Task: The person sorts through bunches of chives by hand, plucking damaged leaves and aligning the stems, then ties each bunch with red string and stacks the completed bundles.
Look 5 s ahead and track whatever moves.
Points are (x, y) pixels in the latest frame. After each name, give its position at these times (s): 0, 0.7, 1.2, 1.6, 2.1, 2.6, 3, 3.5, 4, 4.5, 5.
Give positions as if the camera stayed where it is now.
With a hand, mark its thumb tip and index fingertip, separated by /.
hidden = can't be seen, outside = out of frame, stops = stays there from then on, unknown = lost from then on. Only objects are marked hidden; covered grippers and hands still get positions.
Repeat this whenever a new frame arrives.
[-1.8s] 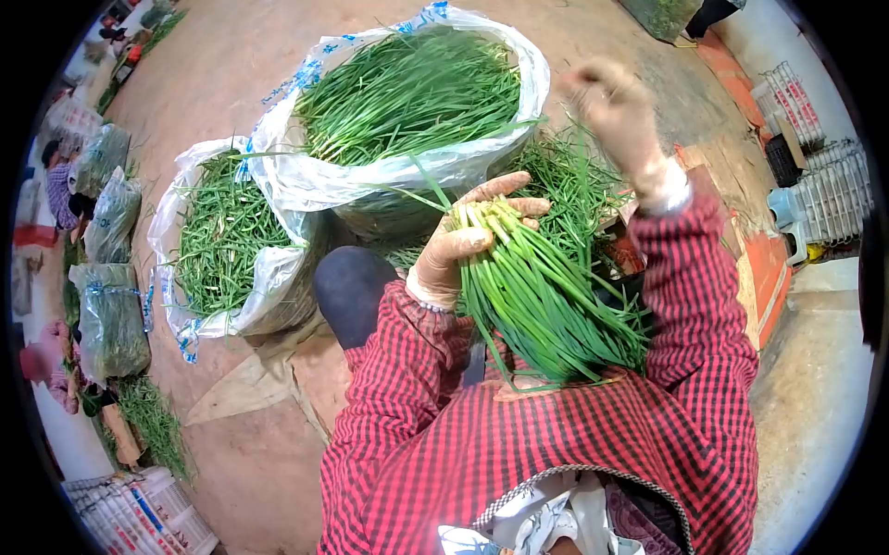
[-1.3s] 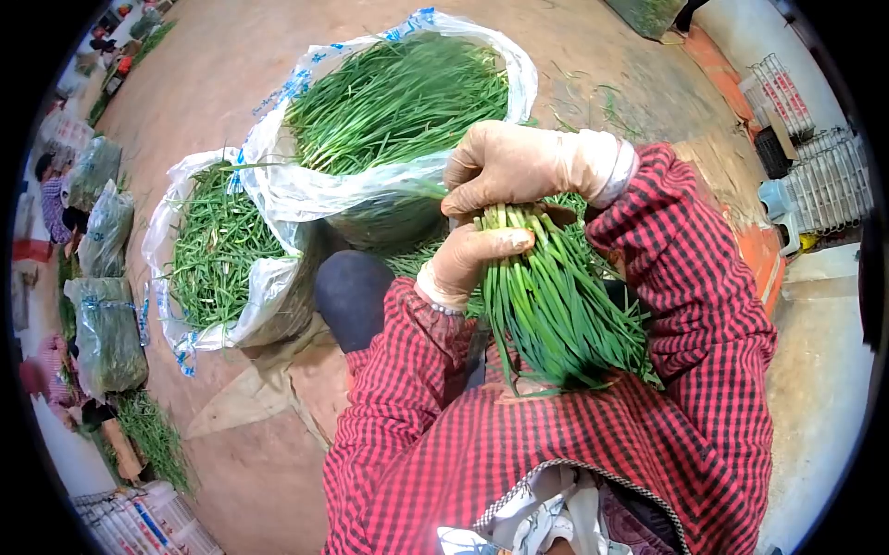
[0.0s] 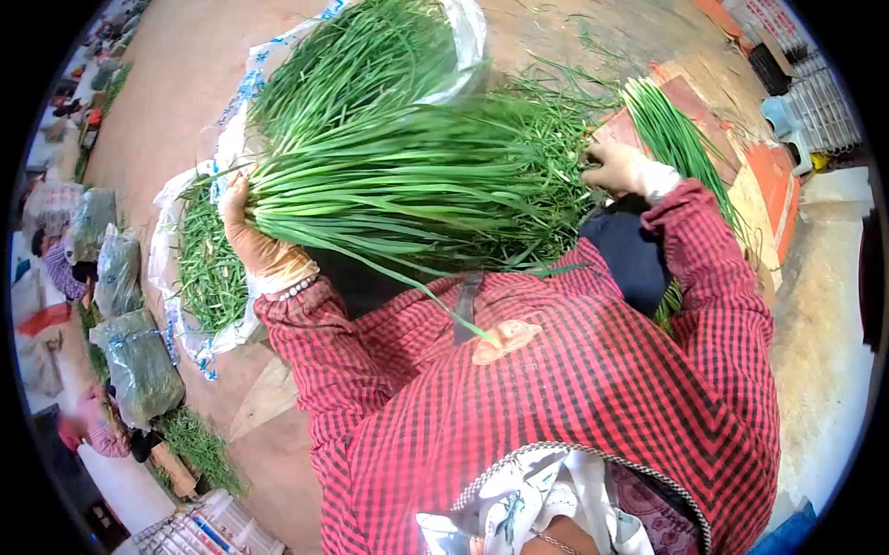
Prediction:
bunch of green chives: (389, 187) (453, 165) (454, 176) (639, 128) (818, 94) (695, 113) stops
left hand: (242, 184)/(243, 170) (312, 132)/(310, 121) (388, 124)/(378, 115) (571, 81)/(572, 47) (741, 32)/(732, 21) (638, 120)/(619, 103) (667, 151)/(654, 120) (633, 94)/(624, 84) (624, 74)/(621, 75) (650, 160)/(641, 148) (637, 146)/(631, 139)
right hand: (585, 178)/(583, 151) (432, 186)/(437, 173) (538, 217)/(532, 201) (513, 213)/(572, 57) (744, 98)/(761, 53) (666, 116)/(685, 98) (664, 117)/(673, 100) (667, 113)/(676, 97) (667, 110)/(677, 98) (688, 114)/(691, 126) (681, 113)/(685, 111)

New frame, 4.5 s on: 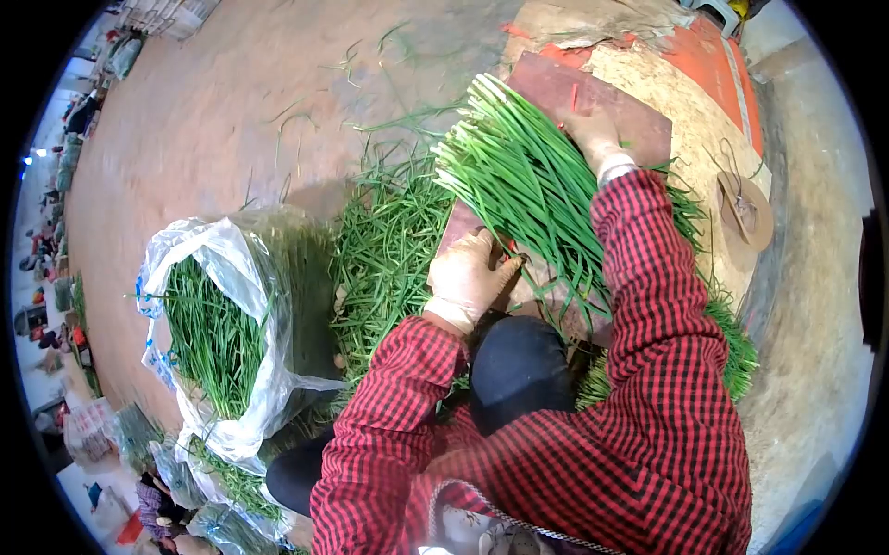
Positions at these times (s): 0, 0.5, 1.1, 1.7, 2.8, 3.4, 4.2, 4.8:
bunch of green chives: (535, 187) (535, 187) (535, 187) (556, 216) (588, 237) (580, 235) (619, 251) (580, 259)
red string: (511, 250) (499, 244) (480, 248) (513, 227) (531, 222) (534, 212) (558, 225) (553, 229)
left hand: (517, 262)/(500, 247) (493, 248)/(481, 244) (479, 247)/(488, 235) (509, 241)/(510, 241) (535, 236)/(535, 236) (534, 224)/(535, 230) (500, 221)/(494, 202) (522, 285)/(526, 212)
right hand: (558, 113)/(574, 117) (547, 119)/(553, 106) (531, 119)/(526, 115) (517, 158)/(512, 149) (537, 218)/(526, 200) (544, 222)/(534, 194) (576, 196)/(570, 194) (559, 180)/(558, 186)

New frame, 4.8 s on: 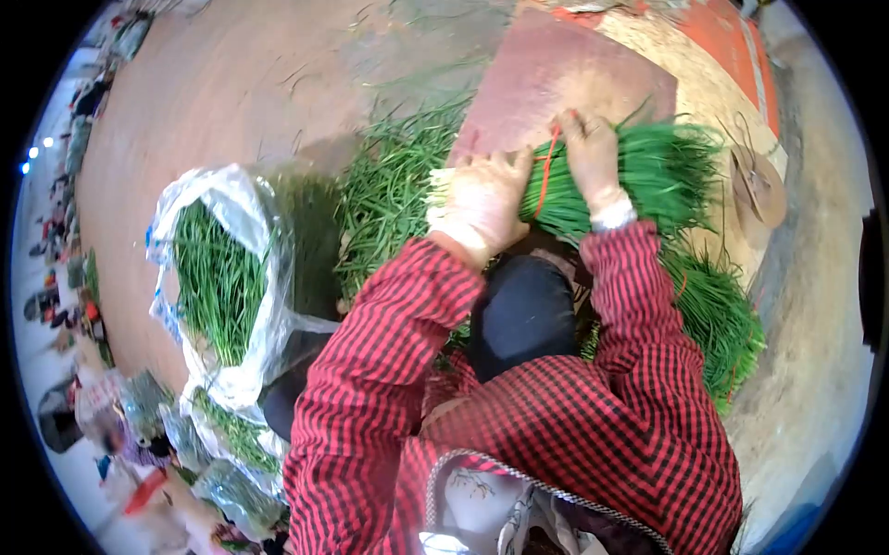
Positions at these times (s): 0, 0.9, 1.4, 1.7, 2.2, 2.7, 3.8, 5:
bunch of green chives: (569, 183) (600, 73) (552, 141) (576, 149) (576, 155) (579, 161) (585, 161) (771, 388)
red string: (547, 164) (515, 168) (497, 170) (499, 159) (508, 201) (497, 190) (502, 194) (742, 346)
left hand: (518, 220)/(521, 147) (539, 189)/(515, 117) (487, 213)/(465, 165) (507, 233)/(473, 170) (518, 241)/(487, 163) (497, 164)/(495, 155) (516, 243)/(472, 150) (587, 314)/(594, 254)
right hand: (553, 117)/(553, 124) (516, 195)/(526, 149) (528, 211)/(521, 208) (505, 180)/(501, 191) (533, 208)/(528, 230) (540, 238)/(530, 200) (585, 177)/(589, 173) (759, 375)/(756, 353)

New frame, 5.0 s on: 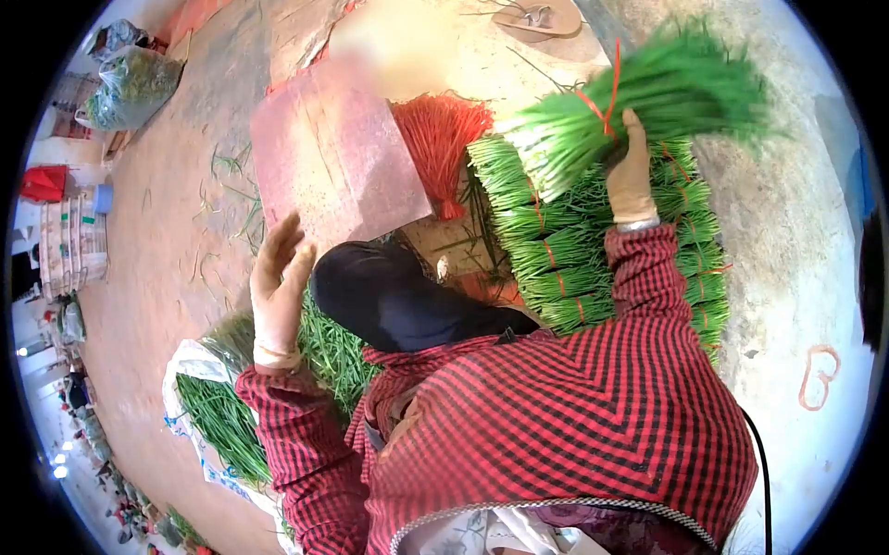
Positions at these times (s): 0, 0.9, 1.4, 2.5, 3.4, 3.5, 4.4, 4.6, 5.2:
bunch of green chives: (639, 108) (556, 173) (553, 147) (553, 147) hidden hidden hidden hidden hidden
red string: (606, 122) (558, 165) (546, 195) hidden hidden hidden hidden hidden hidden
handful of loose chives: hidden hidden hidden hidden hidden hidden (271, 457) (253, 461) (259, 458)
left hand: (308, 250)/(291, 217) (294, 327)/(295, 317) (288, 285)/(287, 276) (330, 129)/(336, 133) (300, 477)/(276, 474) (306, 477)/(291, 472) (323, 484)/(314, 483) (324, 483)/(315, 482) (305, 466)/(308, 455)
right hand: (623, 117)/(607, 110) (521, 179)/(527, 195) (439, 143)/(443, 146) (421, 184)/(422, 183) (240, 305)/(241, 299) (212, 382)/(208, 375) (282, 463)/(273, 465) (270, 464)/(255, 478) (276, 460)/(260, 471)

